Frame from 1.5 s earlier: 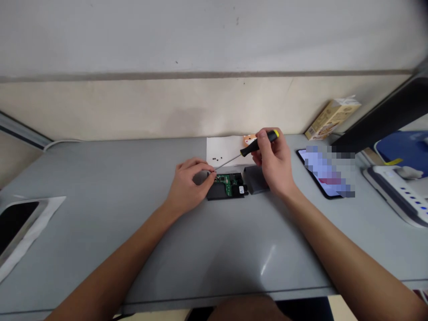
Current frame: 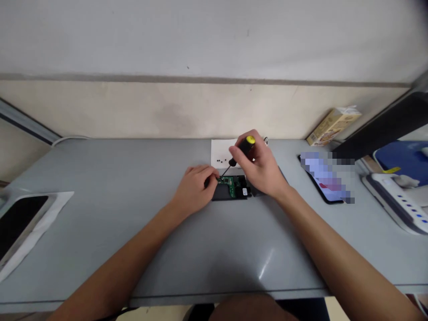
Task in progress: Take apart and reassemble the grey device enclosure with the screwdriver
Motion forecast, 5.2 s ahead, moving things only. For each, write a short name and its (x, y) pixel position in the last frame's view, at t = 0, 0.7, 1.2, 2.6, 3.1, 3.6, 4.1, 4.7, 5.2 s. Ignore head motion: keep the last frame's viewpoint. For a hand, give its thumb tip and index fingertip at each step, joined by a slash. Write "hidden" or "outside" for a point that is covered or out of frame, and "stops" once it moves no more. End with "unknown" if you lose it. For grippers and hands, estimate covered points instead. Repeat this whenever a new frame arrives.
black and yellow screwdriver: (236, 158) (233, 151) (230, 150) (240, 156) (244, 159) (242, 157) (241, 158) (238, 155) (238, 154)
right hand: (233, 149)/(238, 150) (225, 130)/(235, 138) (241, 126)/(229, 131) (267, 123)/(241, 136) (248, 128)/(249, 144) (247, 132)/(246, 143) (240, 136)/(248, 145) (250, 128)/(244, 143) (252, 128)/(242, 142)

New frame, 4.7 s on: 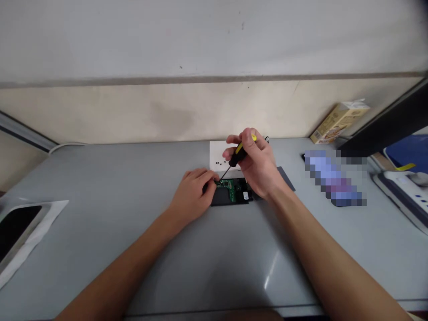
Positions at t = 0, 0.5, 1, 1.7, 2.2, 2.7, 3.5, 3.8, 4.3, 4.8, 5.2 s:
black and yellow screwdriver: (237, 158) (237, 156) (257, 139) (282, 181) (274, 192) (256, 192) (254, 156) (260, 153) (255, 164) (255, 167) (255, 158)
grey enclosure cover: (282, 179) (282, 179) (282, 179) (269, 182) (260, 193) (237, 194) (240, 186) (237, 185) stops
small black screw: hidden hidden (224, 162) (224, 162) (224, 162) (224, 162) (224, 162) (224, 160) (222, 182) (221, 188) hidden
left hand: (212, 181)/(219, 183) (212, 181)/(219, 183) (212, 182)/(219, 183) (216, 206)/(222, 175) (226, 210)/(229, 178) (226, 212)/(229, 174) (219, 187)/(223, 183) (218, 181)/(220, 189) (214, 190)/(219, 176) (215, 191)/(220, 190) (216, 190)/(220, 191)
right hand: (249, 128)/(243, 144) (250, 127)/(240, 143) (265, 121)/(252, 115) (279, 194)/(264, 175) (271, 210)/(255, 189) (239, 206)/(230, 191) (265, 145)/(255, 154) (277, 139)/(262, 151) (272, 141)/(263, 156) (270, 143)/(261, 158) (267, 143)/(257, 156)

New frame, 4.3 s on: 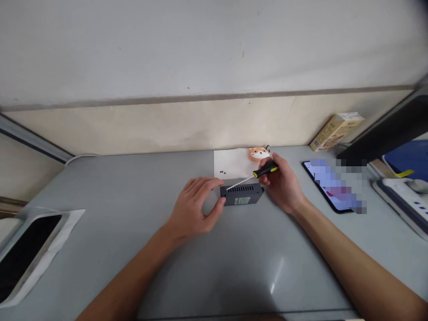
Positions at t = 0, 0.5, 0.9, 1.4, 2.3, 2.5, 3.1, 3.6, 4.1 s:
black and yellow screwdriver: (258, 174) (258, 176) (258, 167) (257, 166) (281, 169) (280, 169) (281, 167) (260, 164) (252, 169)
grey enclosure cover: (241, 193) (242, 193) (242, 193) (243, 193) (249, 192) (249, 194) (250, 191) (250, 193) (242, 194)
small black screw: (225, 173) (225, 173) (225, 173) (227, 171) (262, 188) (260, 189) hidden hidden hidden
left hand: (221, 199)/(225, 186) (221, 199)/(226, 199) (222, 198)/(226, 200) (220, 198)/(222, 200) (248, 194)/(255, 194) (248, 194)/(254, 194) (249, 194)/(258, 194) (249, 198)/(259, 196) (212, 184)/(215, 180)
right hand: (273, 152)/(265, 166) (271, 155)/(263, 168) (269, 154)/(260, 165) (269, 154)/(258, 163) (291, 148)/(286, 160) (290, 148)/(285, 160) (293, 147)/(287, 159) (271, 153)/(262, 161) (260, 163)/(253, 167)

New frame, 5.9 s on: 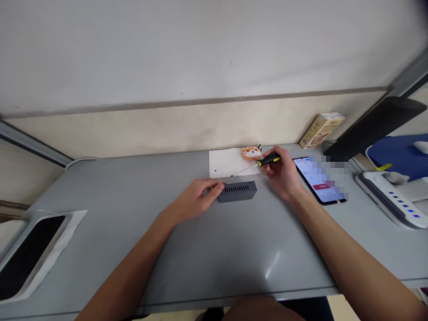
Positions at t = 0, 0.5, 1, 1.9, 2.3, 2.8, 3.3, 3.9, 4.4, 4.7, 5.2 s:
black and yellow screwdriver: (261, 162) (251, 169) (250, 170) (241, 167) (255, 159) (271, 164) (268, 165) (274, 161) (276, 162) (278, 162) (268, 165)
small black screw: (232, 176) (222, 184) (222, 184) hidden hidden hidden hidden hidden hidden hidden hidden
small black screw: (216, 170) (216, 170) (216, 170) (215, 170) (222, 164) (245, 182) hidden hidden hidden hidden hidden
left hand: (224, 187)/(227, 194) (212, 181)/(217, 182) (214, 188)/(222, 188) (209, 191)/(222, 190) (230, 196)/(241, 188) (233, 195)/(240, 187) (234, 195)/(243, 185) (222, 185)/(231, 180) (214, 182)/(216, 185) (216, 183)/(217, 186) (221, 185)/(223, 188)
right hand: (273, 145)/(267, 156) (262, 152)/(256, 162) (260, 153)/(255, 163) (249, 160)/(244, 166) (271, 145)/(260, 155) (281, 143)/(274, 155) (278, 144)/(275, 155) (284, 142)/(281, 154) (289, 139)/(283, 153) (293, 138)/(286, 154) (283, 143)/(276, 157)

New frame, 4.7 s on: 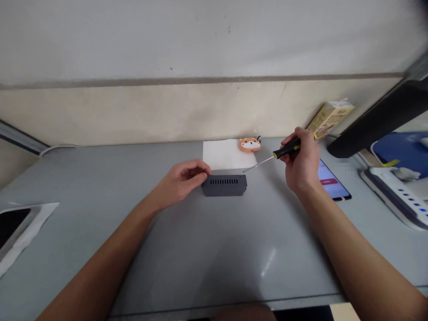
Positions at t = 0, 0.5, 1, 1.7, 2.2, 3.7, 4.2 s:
black and yellow screwdriver: (280, 152) (269, 156) (258, 156) (272, 194) (250, 200) (276, 159) (278, 161)
grey enclosure cover: (225, 185) (232, 187) (231, 187) (234, 187) (231, 188) (233, 188) (230, 201)
left hand: (208, 174)/(209, 179) (213, 178)/(216, 182) (216, 194)/(220, 178) (221, 176)/(223, 179) (218, 174)/(222, 175) (218, 172)/(222, 166) (219, 205)/(229, 186)
right hand: (299, 125)/(289, 144) (286, 130)/(278, 147) (276, 132)/(264, 149) (264, 183)/(273, 199) (248, 189)/(251, 203) (292, 140)/(279, 155) (293, 140)/(281, 155)

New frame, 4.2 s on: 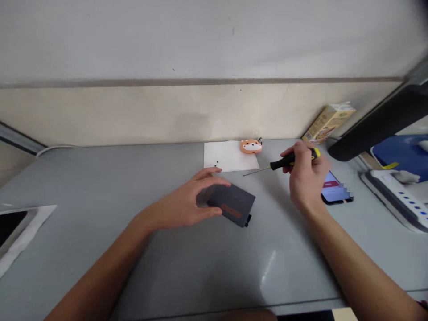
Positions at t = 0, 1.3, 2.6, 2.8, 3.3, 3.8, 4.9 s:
black and yellow screwdriver: (281, 163) (254, 194) (276, 166) (279, 165) (285, 166) (277, 188) (282, 180)
grey enclosure cover: (232, 203) (214, 203) (211, 202) (211, 202) (229, 204) (235, 199) (264, 188)
left hand: (221, 208)/(231, 188) (218, 184)/(226, 184) (214, 161)/(216, 162) (211, 165)/(215, 160) (228, 197)/(224, 178) (222, 219)/(222, 190) (220, 210)/(222, 179)
right hand: (296, 142)/(283, 158) (254, 171)/(253, 190) (290, 145)/(280, 160) (293, 143)/(282, 158) (297, 147)/(287, 160) (274, 167)/(275, 185) (286, 161)/(281, 178)

